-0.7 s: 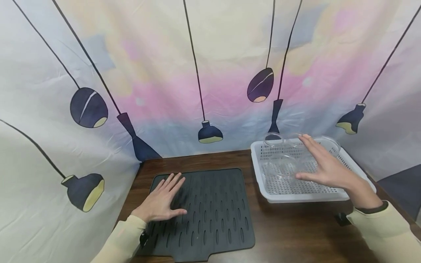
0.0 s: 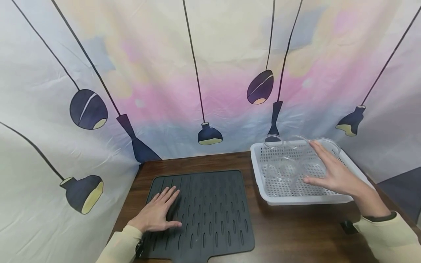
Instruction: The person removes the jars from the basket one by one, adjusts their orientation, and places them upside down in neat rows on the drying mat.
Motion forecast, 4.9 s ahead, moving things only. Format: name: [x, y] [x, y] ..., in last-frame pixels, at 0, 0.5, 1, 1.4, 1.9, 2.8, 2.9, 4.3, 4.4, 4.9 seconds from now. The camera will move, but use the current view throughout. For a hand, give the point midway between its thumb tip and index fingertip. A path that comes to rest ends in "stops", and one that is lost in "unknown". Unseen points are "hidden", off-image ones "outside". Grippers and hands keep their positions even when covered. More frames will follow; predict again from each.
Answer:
right hand: [302, 161] [308, 163] [314, 162] [319, 164] [319, 169] [313, 176] [313, 176] [314, 174] stops

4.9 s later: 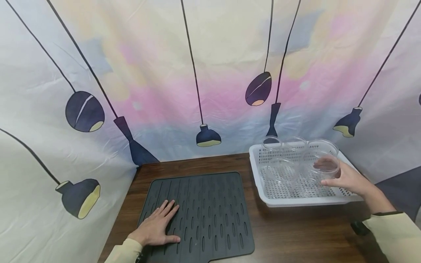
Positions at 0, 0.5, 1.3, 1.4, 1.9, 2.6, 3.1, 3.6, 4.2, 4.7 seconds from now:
clear plastic jar: [316, 172] [319, 169] [320, 167] [320, 166] [319, 163] [314, 156] [307, 153] [303, 151] [294, 149] [289, 148]
right hand: [314, 172] [318, 166] [319, 161] [319, 160] [318, 156] [310, 149] [302, 147] [299, 145] [290, 144] [283, 142]

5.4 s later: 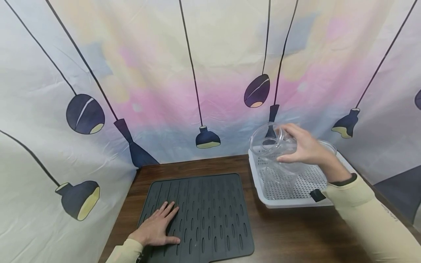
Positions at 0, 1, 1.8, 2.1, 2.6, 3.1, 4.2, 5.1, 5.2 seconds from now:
clear plastic jar: [276, 148] [269, 151] [266, 152] [265, 153] [262, 155] [259, 156] [254, 159] [251, 161] [251, 161]
right hand: [271, 145] [263, 147] [259, 150] [258, 150] [254, 152] [251, 154] [243, 158] [240, 161] [239, 161]

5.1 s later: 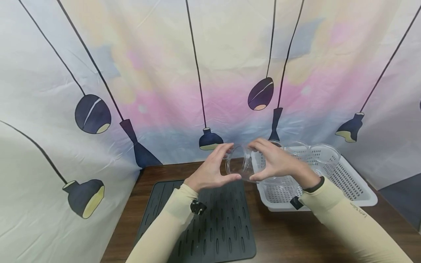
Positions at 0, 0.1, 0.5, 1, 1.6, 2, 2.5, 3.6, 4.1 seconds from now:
left hand: [233, 160] [233, 159] [234, 159] [233, 160] [233, 160] [233, 160] [232, 158] [227, 154] [227, 153]
right hand: [243, 163] [242, 163] [241, 163] [240, 164] [240, 164] [240, 164] [246, 159] [262, 148] [268, 150]

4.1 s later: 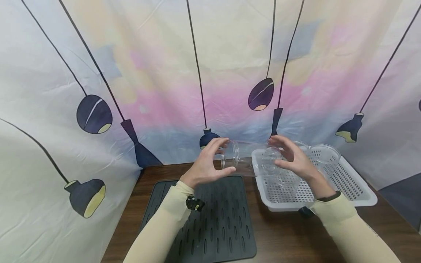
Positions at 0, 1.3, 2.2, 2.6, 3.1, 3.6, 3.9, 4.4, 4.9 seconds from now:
clear plastic jar: [251, 159] [253, 155] [254, 154] [254, 153] [254, 153] [253, 151] [252, 151] stops
left hand: [228, 153] [225, 152] [227, 152] [226, 151] [221, 151] [209, 158] [200, 167] [193, 178] [189, 187]
right hand: [268, 149] [271, 149] [271, 148] [270, 145] [269, 144] [268, 141] [267, 140] [264, 139] [264, 138]

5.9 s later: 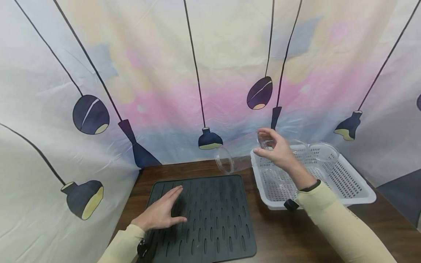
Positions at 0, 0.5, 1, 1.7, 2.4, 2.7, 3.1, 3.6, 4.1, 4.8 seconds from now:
clear plastic jar: [243, 152] [243, 153] [239, 155] [234, 158] [230, 162] [229, 162] [229, 165] [228, 169] [228, 172] [229, 174]
left hand: [180, 203] [179, 210] [179, 214] unknown
right hand: [251, 140] [249, 142] [243, 144] [235, 145] [228, 149] [226, 150] [224, 153] [222, 156] [219, 158] [215, 160]

